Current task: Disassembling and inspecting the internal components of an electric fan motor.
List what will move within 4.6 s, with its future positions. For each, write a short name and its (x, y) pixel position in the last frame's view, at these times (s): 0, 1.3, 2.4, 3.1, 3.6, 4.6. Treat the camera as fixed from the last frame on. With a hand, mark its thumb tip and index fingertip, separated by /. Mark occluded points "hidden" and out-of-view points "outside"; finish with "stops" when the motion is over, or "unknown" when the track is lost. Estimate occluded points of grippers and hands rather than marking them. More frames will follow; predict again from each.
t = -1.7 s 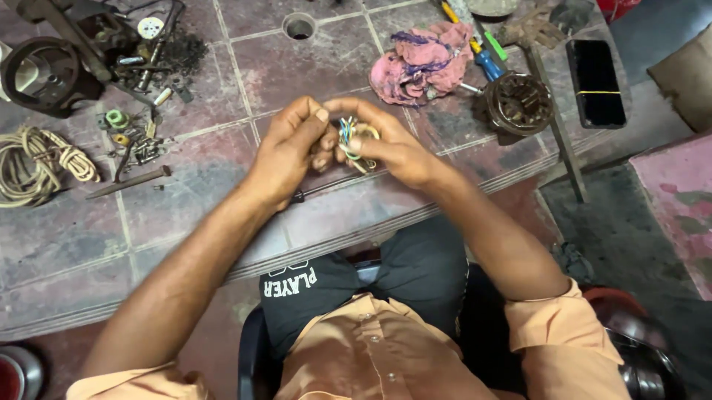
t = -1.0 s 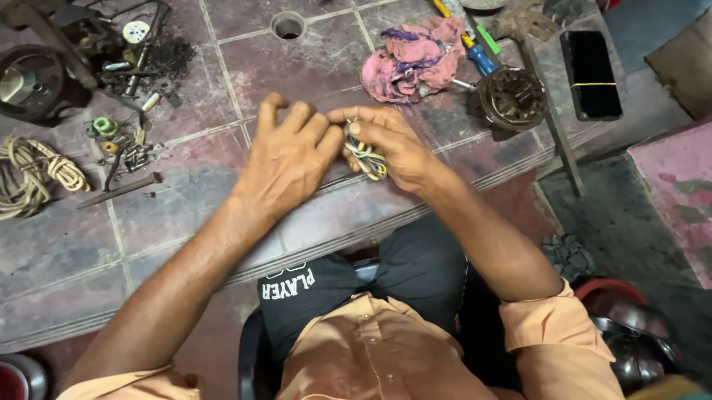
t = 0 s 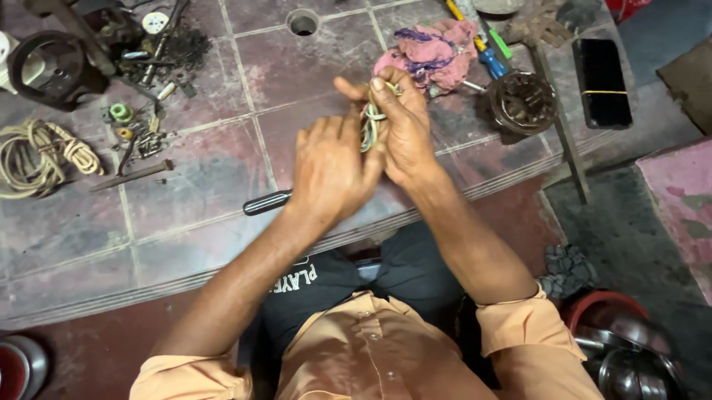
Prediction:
small bundle of cream and coloured wires: (373, 117) (396, 142) (327, 111) (327, 54) (319, 76) hidden
pink and purple rag: (428, 56) (428, 56) (428, 56) (428, 56) (438, 20) (397, 36)
left hand: (373, 145)/(355, 112) (386, 145)/(403, 156) (344, 125)/(334, 93) (325, 76)/(309, 44) (340, 80)/(304, 26) (219, 63)/(331, 35)
right hand: (376, 85)/(372, 77) (410, 88)/(396, 89) (394, 141)/(365, 86) (394, 107)/(397, 63) (443, 16)/(437, 12) (417, 10)/(407, 20)

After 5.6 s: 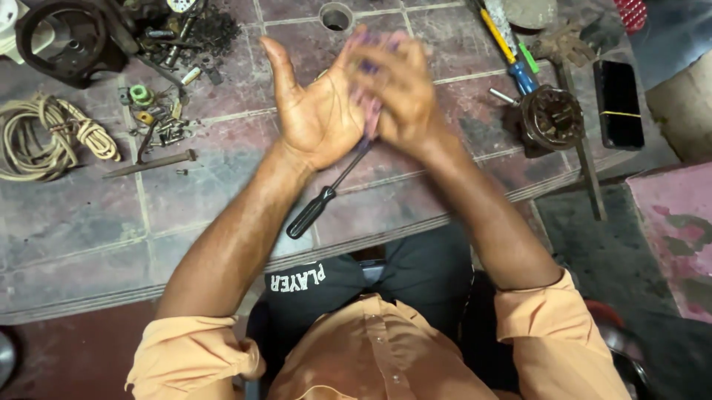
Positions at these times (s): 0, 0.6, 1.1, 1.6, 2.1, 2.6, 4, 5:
pink and purple rag: (373, 69) (328, 119) (449, 55) (456, 52) (474, 70) stops
round dark motor end cover: (65, 42) (65, 42) (65, 42) (65, 42) (65, 42) (101, 35) (413, 67) (375, 115)
left hand: (258, 54)/(370, 34) (219, 51)/outside (405, 115)/(419, 66) (392, 138)/(393, 88) (345, 132)/(335, 79) (127, 77)/(93, 25) (350, 111)/(349, 54) (337, 108)/(342, 74)
right hand: (368, 96)/(350, 73) (309, 137)/(303, 109) (436, 39)/(434, 15) (450, 43)/(457, 17) (453, 50)/outside (426, 156)/(439, 113) (418, 100)/(454, 21) (382, 147)/(400, 65)

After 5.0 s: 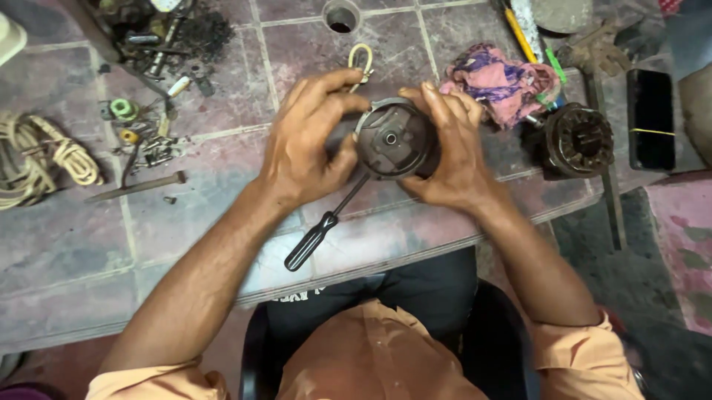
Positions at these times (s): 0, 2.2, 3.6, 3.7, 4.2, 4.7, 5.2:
round dark motor end cover: (393, 139) (451, 72) stops
small dark gearbox housing: (125, 13) (140, 33) (445, 154) (454, 145) (461, 138) stops
short curved dark wire piece: hidden (283, 136) (273, 130) (262, 131) (215, 132) stops
shiny steel shaft: (162, 50) (162, 50) (162, 50) (162, 50) (177, 60) (190, 69) (202, 77)
left hand: (350, 132)/(358, 95) (166, 2)/outside (271, 115)/(264, 98) (278, 137)/(273, 119) (142, 63)/(137, 55) (154, 31)/(150, 24) (189, 60)/(173, 51)
right hand: (397, 169)/(425, 90) (484, 110)/(549, 74) (435, 160)/(442, 126) (446, 154)/(461, 118) (454, 174)/(475, 150) (470, 163)/(486, 144) (470, 163)/(482, 141)

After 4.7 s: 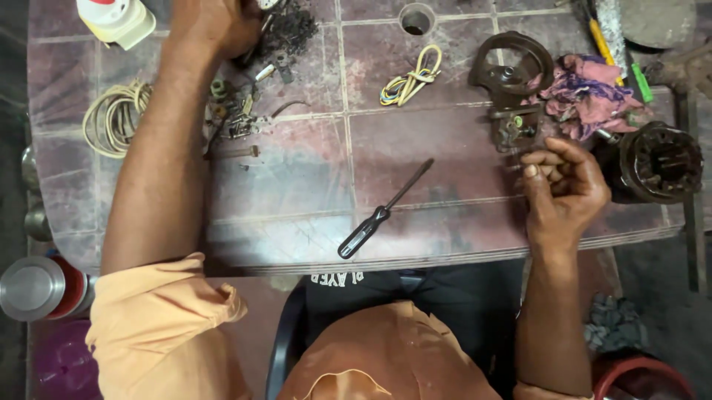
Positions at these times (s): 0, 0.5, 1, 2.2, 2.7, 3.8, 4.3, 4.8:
shiny steel shaft: (279, 50) (286, 56) (292, 48) (524, 142) (506, 132) stops
black charger with cable: hidden hidden outside outside outside hidden hidden (657, 5)
left hand: (252, 15)/(249, 9) (277, 41)/(265, 32) (284, 53)/(274, 19) (519, 127)/(518, 125) (298, 30)/(297, 17) unknown
right hand: (532, 163)/(553, 145) (532, 163)/(549, 142) (541, 172)/(555, 149) (520, 167)/(536, 143) (497, 173)/(512, 151) (490, 176)/(508, 152) (458, 143)/(505, 78) (605, 54)/(584, 38)

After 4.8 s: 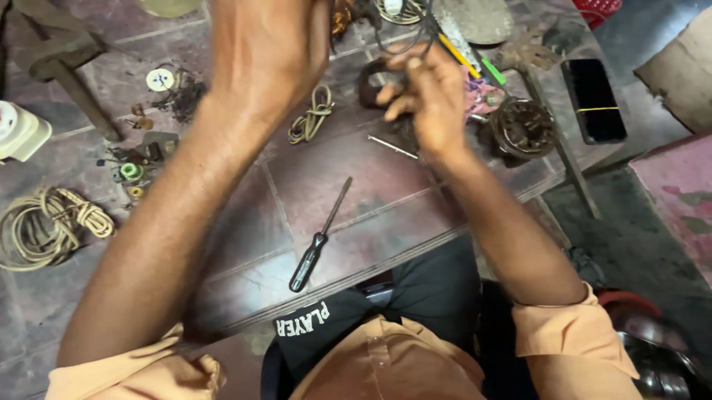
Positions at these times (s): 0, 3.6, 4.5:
rusty hammer: (76, 84) hidden (11, 92)
right hand: (401, 64)/(385, 57) (389, 174)/(394, 148) (399, 169)/(399, 151)

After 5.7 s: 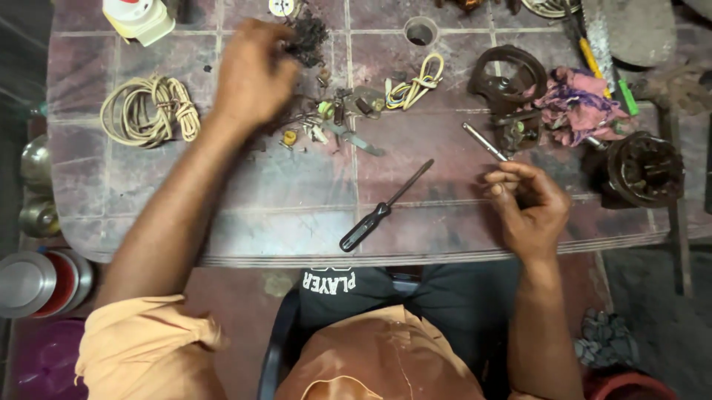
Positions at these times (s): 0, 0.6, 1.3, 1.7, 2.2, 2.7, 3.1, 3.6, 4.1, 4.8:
small bundle of cream and coloured wires: (415, 84) (415, 84) (415, 84) (415, 84) (415, 84) (475, 138) (436, 79) (186, 49) (200, 62) (200, 62)
long rusty nail: (238, 148) (238, 148) (248, 142) (264, 148) (397, 76) (556, 107) (514, 149) (522, 155) (525, 165) (489, 143)
large coil of beige cord: (149, 110) (149, 110) (156, 81) (131, 100) stops
left hand: (289, 72)/(290, 42) (218, 41)/(206, 9) (184, 112)/(176, 56) (228, 53)/(215, 1) (306, 90)/(283, 31) (470, 169)/(464, 106) (403, 103)/(412, 77) (196, 62)/(169, 46) (239, 188)/(185, 140) (350, 73)/(337, 20)
right hand: (498, 184)/(504, 165) (477, 177)/(484, 153) (261, 135)/(255, 129) (284, 124)/(282, 114) (418, 79)/(417, 64) (534, 142)/(542, 133) (502, 179)/(508, 169) (508, 179)/(514, 170) (506, 188)/(514, 178) (494, 165)/(502, 151)

